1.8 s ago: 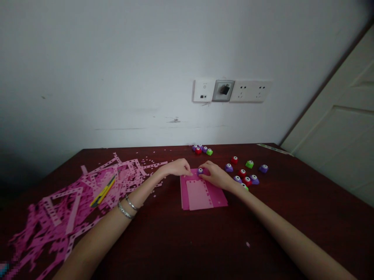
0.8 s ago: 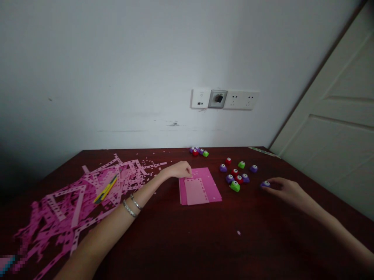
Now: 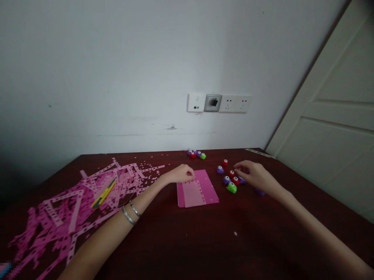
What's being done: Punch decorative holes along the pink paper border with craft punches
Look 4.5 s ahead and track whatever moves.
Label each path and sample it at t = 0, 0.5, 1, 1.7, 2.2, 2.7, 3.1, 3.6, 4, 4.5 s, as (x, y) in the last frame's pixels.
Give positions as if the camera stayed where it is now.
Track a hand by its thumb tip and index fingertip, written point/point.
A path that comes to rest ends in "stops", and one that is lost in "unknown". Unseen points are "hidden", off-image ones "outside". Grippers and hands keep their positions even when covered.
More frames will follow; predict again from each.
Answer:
light pink paper sheet: (193, 194) (193, 194) (193, 194) (194, 196) (197, 201) (193, 193) (193, 194) (192, 191) (193, 189) (194, 189)
green craft punch: (203, 156) (203, 156) (203, 156) (205, 159) (212, 167) (208, 177) stops
left hand: (193, 179)/(194, 181) (192, 175)/(193, 177) (193, 178)/(194, 181) (201, 194)/(202, 196) (198, 193)/(195, 191) (193, 186)/(191, 184) (187, 191)/(183, 188) (185, 183)/(186, 184) (187, 180)/(188, 181) (188, 180)/(189, 180)
right hand: (236, 171)/(234, 169) (210, 155)/(206, 154) (207, 159)/(203, 156) (206, 163)/(206, 161) (214, 172)/(212, 168) (210, 181)/(207, 178) stops

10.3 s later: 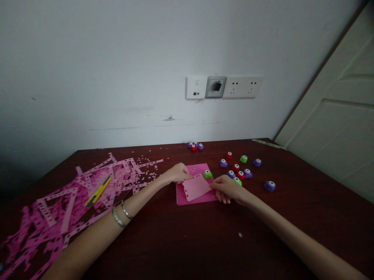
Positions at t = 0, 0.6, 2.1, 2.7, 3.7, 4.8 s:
green craft punch: (208, 174) (208, 174) (208, 175) (208, 175) (208, 175) (215, 167)
left hand: (192, 178)/(187, 181) (193, 175)/(190, 180) (211, 209)/(203, 182) (204, 170)/(199, 177) (211, 176)/(203, 177) (200, 190)/(203, 186)
right hand: (210, 186)/(216, 194) (211, 185)/(218, 195) (206, 171)/(217, 181) (204, 173)/(215, 180) (210, 175)/(215, 179) (220, 170)/(216, 166)

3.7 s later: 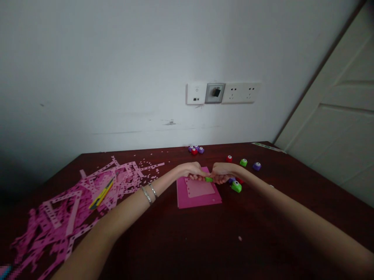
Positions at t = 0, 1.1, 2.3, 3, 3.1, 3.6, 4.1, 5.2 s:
green craft punch: (209, 179) (216, 171) stops
red craft punch: (194, 152) (194, 152) (194, 151) (196, 154) (198, 160) (203, 173) (213, 179) (212, 182)
left hand: (212, 179)/(203, 180) (200, 194)/(204, 189) (196, 155)/(193, 154) (197, 159)/(195, 157) (198, 164)/(196, 161) (202, 178)/(202, 174) (189, 182)/(187, 178) (184, 179)/(185, 180)
right hand: (210, 178)/(215, 183) (220, 174)/(216, 170) (216, 168)/(214, 169) (216, 165)/(212, 163) (214, 168)/(210, 165) (208, 177)/(204, 172) (218, 183)/(215, 178) (216, 185)/(213, 181)

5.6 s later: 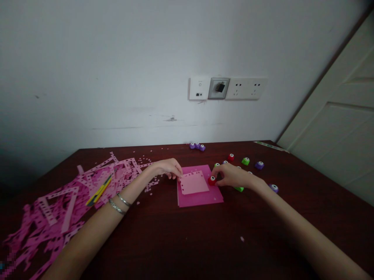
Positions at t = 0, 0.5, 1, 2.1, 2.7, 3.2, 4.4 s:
light pink paper sheet: (193, 183) (196, 185) (196, 185) (199, 185) stops
left hand: (182, 178)/(182, 178) (185, 180)/(184, 180) (185, 180)/(184, 180) (188, 178)/(187, 180) (194, 173)/(190, 175) (207, 171)/(200, 179) (211, 184)/(207, 184)
right hand: (216, 184)/(212, 179) (215, 184)/(211, 180) (215, 184)/(211, 179) (214, 184)/(211, 180) (214, 182)/(213, 178) (210, 175)/(220, 185) (215, 184)/(218, 187)

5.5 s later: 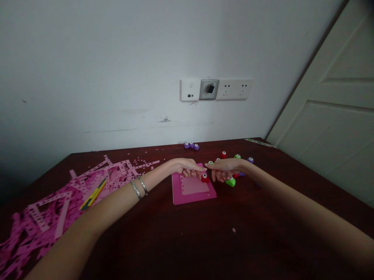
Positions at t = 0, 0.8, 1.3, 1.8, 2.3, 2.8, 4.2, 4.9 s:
red craft punch: (205, 178) (206, 179) (205, 179) (204, 178) (205, 179) (207, 179) (216, 175) (217, 175)
left hand: (207, 172)/(200, 180) (206, 180)/(201, 181) (207, 175)/(198, 181) (195, 190)/(199, 177) (196, 192)/(199, 178) unknown
right hand: (205, 165)/(214, 182) (201, 176)/(214, 185) (202, 175)/(216, 182) (208, 182)/(203, 177) (208, 183)/(205, 179) (210, 182)/(207, 178) (215, 173)/(214, 177) (216, 173)/(216, 177)

